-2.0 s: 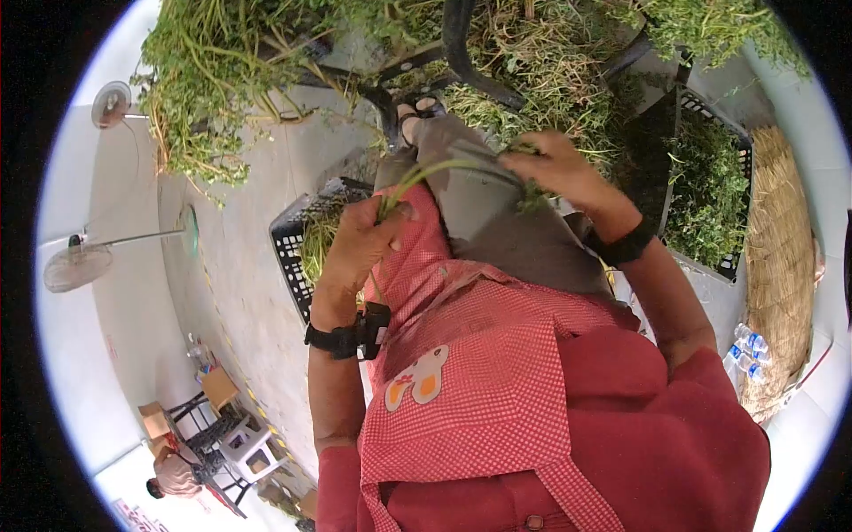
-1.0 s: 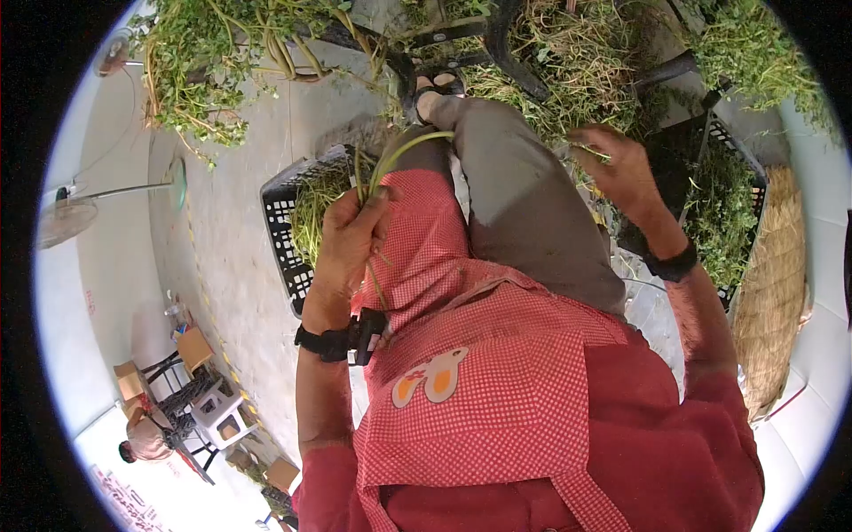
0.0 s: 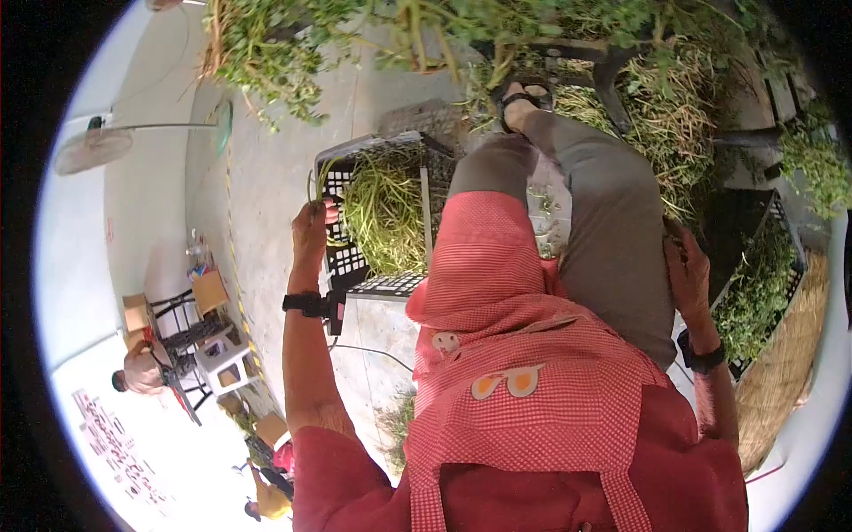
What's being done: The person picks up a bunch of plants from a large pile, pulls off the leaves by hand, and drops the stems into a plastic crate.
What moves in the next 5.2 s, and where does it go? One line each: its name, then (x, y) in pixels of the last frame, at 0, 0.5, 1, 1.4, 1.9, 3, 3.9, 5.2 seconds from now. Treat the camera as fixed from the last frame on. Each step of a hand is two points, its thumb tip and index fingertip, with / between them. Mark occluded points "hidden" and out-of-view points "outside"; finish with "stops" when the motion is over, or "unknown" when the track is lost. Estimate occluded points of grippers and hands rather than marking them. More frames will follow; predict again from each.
bunch of leafy green plants: hidden outside outside outside outside outside (593, 102) (605, 180)
left hand: (323, 203)/(330, 201) (401, 209)/(398, 194) (479, 267)/(471, 219) (481, 276)/(477, 235) (452, 86)/outside (498, 56)/(470, 18) (520, 181)/(508, 159) (569, 260)/(559, 248)
right hand: (665, 241)/(667, 219) (682, 213)/(689, 194) unknown

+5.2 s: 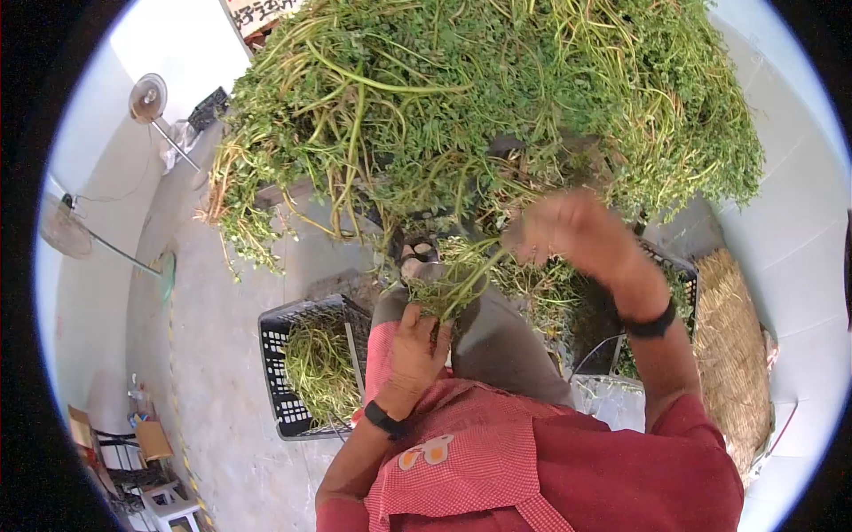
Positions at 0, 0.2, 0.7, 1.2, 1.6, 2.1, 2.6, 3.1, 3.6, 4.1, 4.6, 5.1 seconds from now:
bunch of leafy green plants: (462, 283) (478, 287) (501, 313) (468, 320) (469, 327) (457, 325) (465, 322) (452, 327) (472, 330) (485, 343) (481, 323) (450, 326)
left hand: (446, 330)/(438, 325) (452, 338)/(444, 331) (462, 379)/(459, 368) (427, 311)/(434, 304) (443, 321)/(459, 325) (441, 311)/(440, 301) (444, 334)/(472, 347) (439, 315)/(435, 311) (370, 301)/(377, 302) (473, 347)/(483, 348) (451, 328)/(457, 344) (423, 301)/(424, 303)
right hand: (521, 227)/(515, 228) (554, 246)/(539, 245) (555, 250)/(542, 248) (532, 267)/(504, 279) (519, 275)/(497, 290) (471, 334)/(462, 321) (537, 262)/(515, 276) (472, 356)/(465, 354) (567, 276)/(546, 296) (566, 272)/(553, 307) (560, 227)/(535, 257) (503, 241)/(479, 264)

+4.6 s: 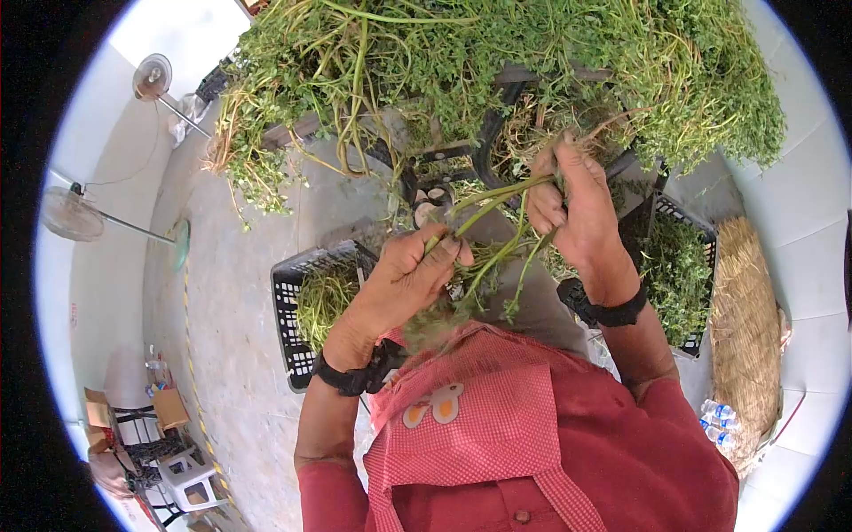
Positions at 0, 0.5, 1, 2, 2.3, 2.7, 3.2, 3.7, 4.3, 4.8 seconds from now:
bunch of leafy green plants: (486, 239) (455, 248) (473, 246) (481, 253) (463, 260) (450, 240) (421, 186) (415, 188) (460, 223) (430, 277)
left hand: (454, 245)/(461, 266) (429, 227)/(430, 231) (479, 246)/(480, 240) (479, 251)/(484, 251) (446, 228)/(444, 235) (418, 231)/(418, 234) (460, 192)/(444, 191) (445, 191)/(440, 185) (470, 232)/(477, 241) (381, 236)/(394, 261)
right hand: (569, 138)/(543, 170) (507, 148)/(483, 174) (515, 142)/(489, 153) (560, 106)/(534, 107) (517, 137)/(484, 140) (557, 75)/(550, 65) (490, 31)/(493, 11) (523, 29)/(506, 17) (526, 88)/(498, 104) (567, 66)/(541, 87)

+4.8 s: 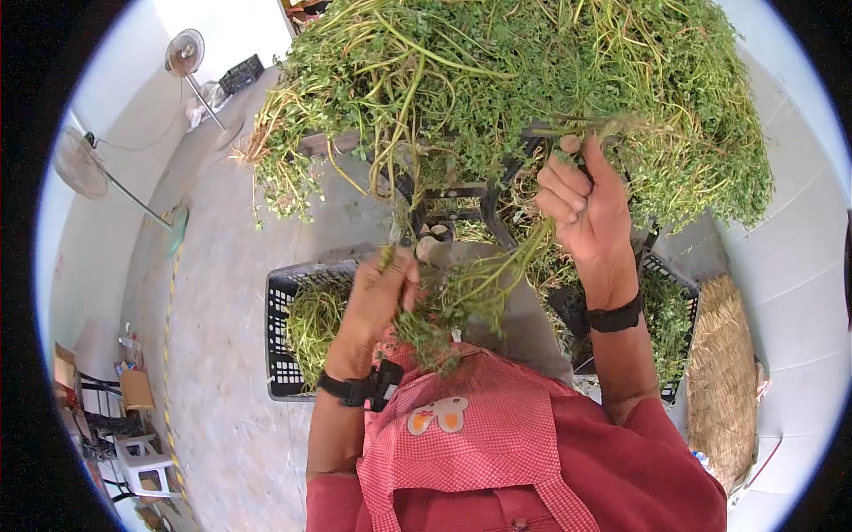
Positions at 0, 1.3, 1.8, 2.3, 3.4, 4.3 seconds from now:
bunch of leafy green plants: (459, 293) (476, 305) (488, 295) (495, 311) (475, 314) (451, 323)
left hand: (414, 253)/(421, 277) (450, 254)/(453, 272) (501, 283)/(494, 272) (492, 287)/(497, 296) (468, 286)/(469, 282) (426, 283)/(425, 281)
right hand: (595, 135)/(574, 150) (547, 147)/(530, 166) (555, 151)/(539, 164) (559, 157)/(544, 168) (509, 192)/(494, 213) (407, 320)/(402, 328)

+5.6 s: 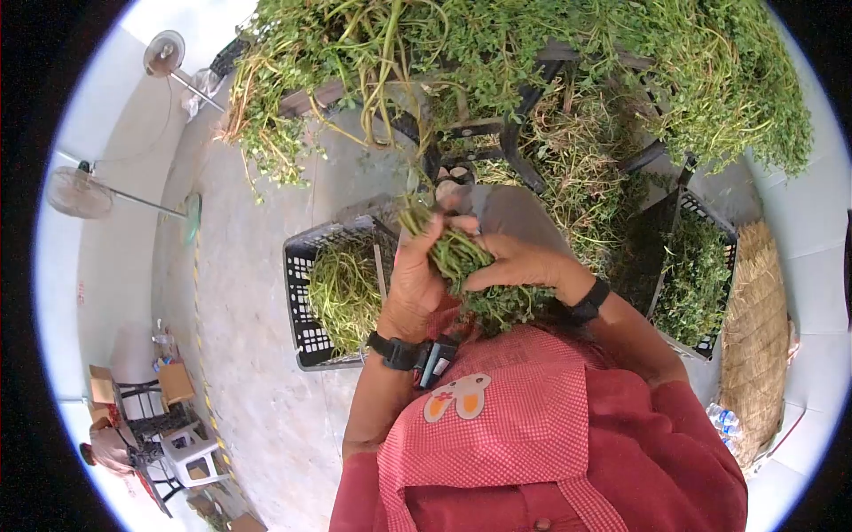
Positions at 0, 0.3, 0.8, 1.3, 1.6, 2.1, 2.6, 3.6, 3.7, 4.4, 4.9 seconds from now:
bunch of leafy green plants: (469, 266) (459, 250) (455, 249) (459, 252) (484, 262) (489, 266) (491, 265) (478, 260) (476, 255) (486, 250) (505, 260)
left hand: (433, 214)/(449, 213) (436, 217)/(452, 218) (420, 207)/(451, 209) (431, 203)/(468, 202) (452, 211)/(473, 219) (467, 214)/(477, 218) (482, 221)/(489, 222) (450, 209)/(461, 215) (445, 203)/(460, 203) (464, 201)/(477, 209) (492, 213)/(493, 224)
right hand: (470, 292)/(457, 272) (484, 265)/(476, 223) (481, 263)/(483, 251) (463, 251)/(466, 226) (487, 236)/(494, 229) (494, 247)/(501, 227) (507, 242)/(516, 229) (555, 233)/(559, 258) (563, 219)/(557, 237) (514, 235)/(511, 223) (523, 233)/(523, 228)

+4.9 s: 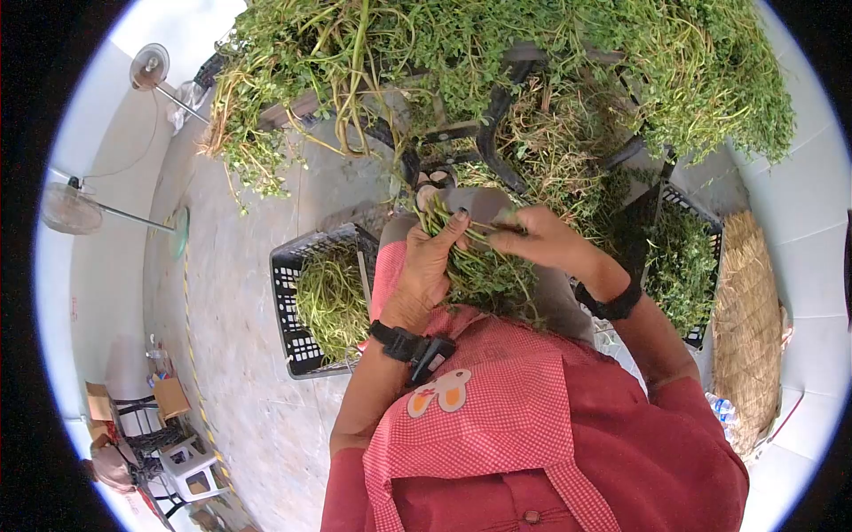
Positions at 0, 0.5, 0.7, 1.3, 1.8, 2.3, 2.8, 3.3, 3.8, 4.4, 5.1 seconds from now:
bunch of leafy green plants: (477, 259) (483, 260) (474, 255) (474, 257) (483, 259) (495, 258) (508, 262) (517, 260) (505, 259) (502, 263) (497, 280)
left hand: (462, 215)/(464, 225) (479, 211)/(483, 225) (458, 209)/(464, 216) (465, 213)/(469, 217) (480, 215)/(485, 224) (485, 224)/(486, 227) (516, 237)/(505, 247) (478, 212)/(485, 219) (458, 211)/(470, 221) (482, 222)/(485, 228) (479, 230)/(483, 235)
right hand: (492, 232)/(494, 227) (516, 197)/(528, 206) (578, 165)/(572, 180) (501, 234)/(504, 214) (510, 221)/(517, 202) (519, 238)/(509, 220) (536, 243)/(537, 207) (683, 237)/(705, 227) (557, 226)/(530, 217) (541, 214)/(536, 213) (662, 208)/(663, 201)

